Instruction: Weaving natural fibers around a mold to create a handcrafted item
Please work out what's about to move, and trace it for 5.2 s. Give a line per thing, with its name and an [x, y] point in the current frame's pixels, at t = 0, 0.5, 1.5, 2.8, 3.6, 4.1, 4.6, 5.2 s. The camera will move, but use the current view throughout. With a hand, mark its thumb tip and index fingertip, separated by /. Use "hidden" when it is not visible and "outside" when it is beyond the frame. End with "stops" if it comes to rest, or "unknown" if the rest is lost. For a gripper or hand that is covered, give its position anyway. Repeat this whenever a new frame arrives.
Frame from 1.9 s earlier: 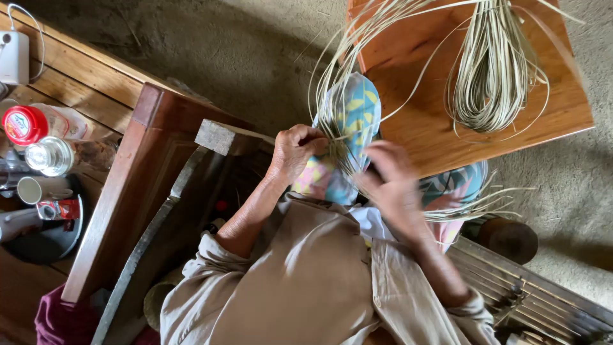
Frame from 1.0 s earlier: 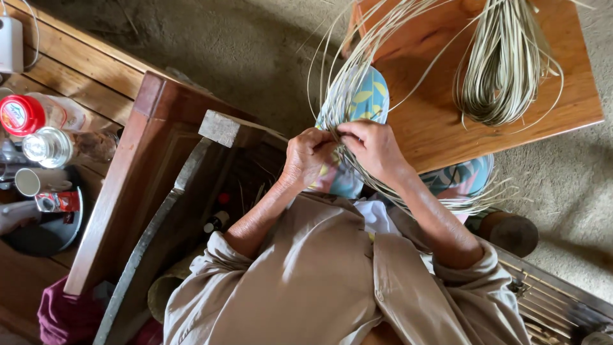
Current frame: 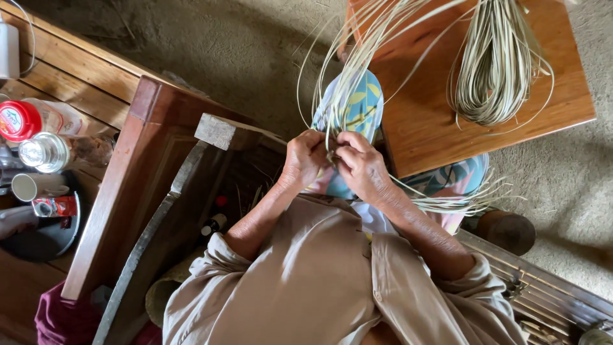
partly woven bunch of pale fiber strips: [332, 151] [341, 149] [341, 148] [343, 154] [343, 142] [340, 144] [343, 152] [344, 153]
left hand: [326, 145]/[331, 142] [335, 145]/[335, 141] [332, 150]/[331, 144] [335, 146]/[336, 142] [338, 145]/[334, 146] [340, 146]/[336, 146] [343, 147]/[337, 146] [341, 154]/[336, 149]
right hand: [335, 156]/[337, 153] [342, 165]/[347, 162] [349, 149]/[339, 136] [346, 159]/[350, 154] [350, 130]/[361, 133] [330, 142]/[340, 139] [342, 170]/[349, 163] [349, 160]/[356, 155]

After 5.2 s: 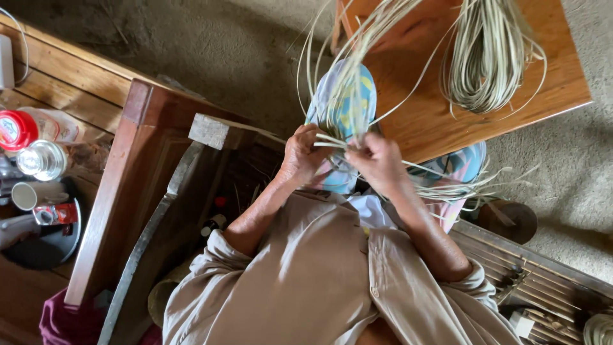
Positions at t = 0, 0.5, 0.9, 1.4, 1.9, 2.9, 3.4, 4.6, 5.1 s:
partly woven bunch of pale fiber strips: [338, 148] [341, 145] [341, 140] [343, 141] [346, 146] [337, 142] [337, 140] [339, 128] [342, 138]
left hand: [335, 148]/[330, 144] [331, 138]/[333, 133] [338, 140]/[332, 139] [342, 137]/[337, 143] [336, 137]/[332, 137] [323, 126]/[328, 133] [285, 69]/[273, 71] [340, 129]/[330, 127] [291, 113]/[290, 115]
right hand: [343, 154]/[350, 149] [348, 147]/[358, 157] [345, 139]/[348, 154] [357, 140]/[354, 133] [379, 157]/[385, 156] [347, 159]/[340, 151] [347, 157]/[344, 149] [390, 141]/[398, 130] [487, 128]/[487, 129]

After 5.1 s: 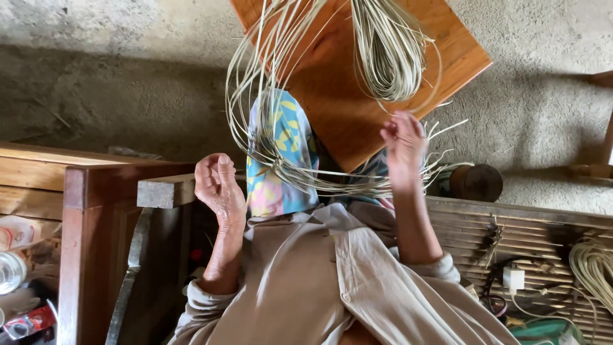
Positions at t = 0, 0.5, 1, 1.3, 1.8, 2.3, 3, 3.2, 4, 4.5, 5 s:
long pale fiber strip: [436, 81] [435, 92] [333, 163] [232, 140] [186, 139] [250, 123] [250, 140] [336, 167] [312, 141] [325, 169] [310, 154]
left hand: [221, 155]/[222, 156] [327, 181]/[327, 173] [333, 167]/[330, 164] [268, 147]/[267, 157] [74, 147]/[85, 157] [325, 153]/[329, 156] [340, 169]/[346, 160] [327, 158]/[333, 155] [259, 155]/[260, 156] [312, 164]/[306, 164] [196, 153]/[200, 152]
right hand: [407, 111]/[408, 112] [493, 198]/[476, 177] [337, 167]/[334, 173] [360, 141]/[359, 145] [437, 130]/[429, 136] [353, 171]/[353, 173] [354, 163]/[352, 169] [354, 175]/[356, 187] [487, 173]/[444, 165] [345, 173]/[344, 177] [469, 161]/[472, 164]

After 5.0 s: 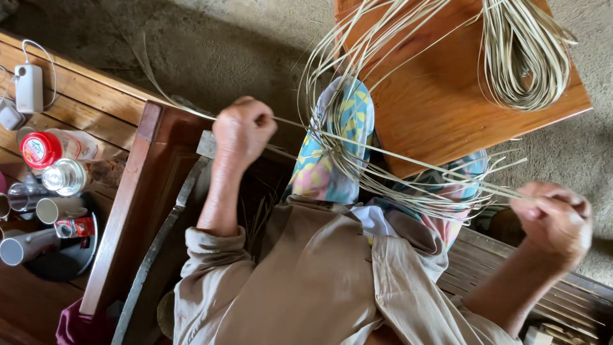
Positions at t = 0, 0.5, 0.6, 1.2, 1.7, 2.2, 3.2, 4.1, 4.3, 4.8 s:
partly woven bunch of pale fiber strips: [332, 147] [332, 147] [332, 147] [332, 147] [332, 147] [332, 147] [336, 151] [338, 157] stops
long pale fiber strip: [374, 149] [394, 149] [385, 178] [386, 155] [372, 149] [408, 117] [378, 141] [408, 132] [401, 107] [497, 104]
left hand: [265, 119]/[269, 120] [376, 175]/[392, 176] [366, 160]/[376, 162] [354, 125]/[349, 126] [301, 64]/[297, 68] [320, 76]/[273, 47] [324, 152]/[323, 151] [328, 158]/[325, 156] [325, 159]/[323, 157] [330, 156]/[327, 158]
right hand: [539, 202]/[544, 206] [376, 216]/[375, 218] [378, 213]/[378, 217] [399, 210]/[401, 211] [505, 283]/[484, 287] [484, 231]/[496, 216] [402, 134]/[399, 131] [340, 136]/[346, 131] [285, 120]/[283, 94] [339, 168]/[346, 164]

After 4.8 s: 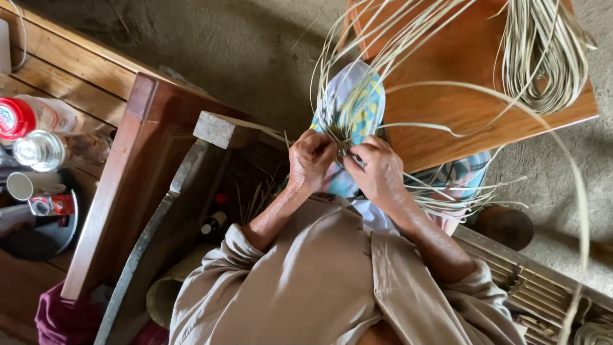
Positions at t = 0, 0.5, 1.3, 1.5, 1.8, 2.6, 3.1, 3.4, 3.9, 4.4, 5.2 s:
long pale fiber strip: [517, 103] [499, 193] [426, 164] [473, 118] [477, 118] [481, 123] [454, 135] [457, 129] [447, 117] [443, 117] hidden
left hand: [336, 145]/[332, 147] [331, 147]/[329, 144] [334, 144]/[334, 140] [330, 144]/[329, 136] [333, 145]/[333, 142] [334, 147]/[337, 143] [338, 145]/[337, 144] [338, 145]/[339, 140] [342, 145]/[334, 148] [320, 109]/[317, 119] [345, 145]/[329, 146]
right hand: [344, 158]/[351, 155] [357, 149]/[354, 161] [337, 135]/[335, 136] [336, 134]/[336, 135] [334, 138]/[334, 141] [343, 144]/[337, 140] [350, 146]/[340, 133] [340, 185]/[349, 161] [537, 153]/outside [347, 173]/[341, 162] [401, 161]/[406, 158]

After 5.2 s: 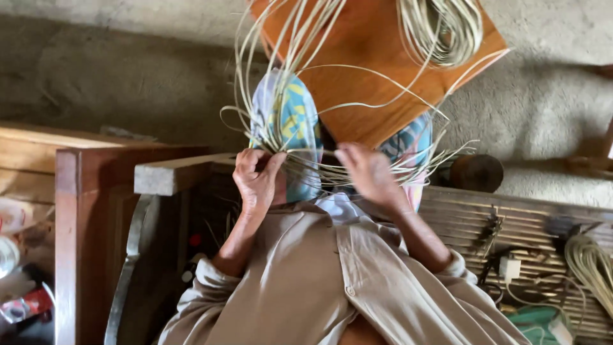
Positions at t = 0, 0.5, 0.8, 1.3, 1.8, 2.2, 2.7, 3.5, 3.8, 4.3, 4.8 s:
partly woven bunch of pale fiber strips: [281, 153] [297, 154] [294, 156] [289, 167] stops
long pale fiber strip: hidden [453, 66] [473, 65] [459, 91] [328, 147] [168, 55] [340, 173] [325, 118] [337, 36] [398, 57] [378, 107]
left hand: [283, 155]/[268, 161] [282, 157]/[269, 164] [282, 158]/[269, 167] [319, 170]/[311, 156] [282, 156]/[280, 163] [208, 166]/[194, 165] [335, 187]/[333, 187] [145, 159]/[154, 160] [213, 160]/[212, 149] [308, 166]/[310, 140] [318, 135]/[325, 152]
right hand: [339, 154]/[343, 149] [451, 61]/[447, 67] [470, 79]/[469, 71] [390, 152]/[389, 148] [353, 144]/[355, 143] [486, 134]/[536, 108] [352, 186]/[346, 188] [442, 104]/[441, 102] [436, 101]/[439, 99] [438, 125]/[422, 145] [338, 211]/[344, 211]

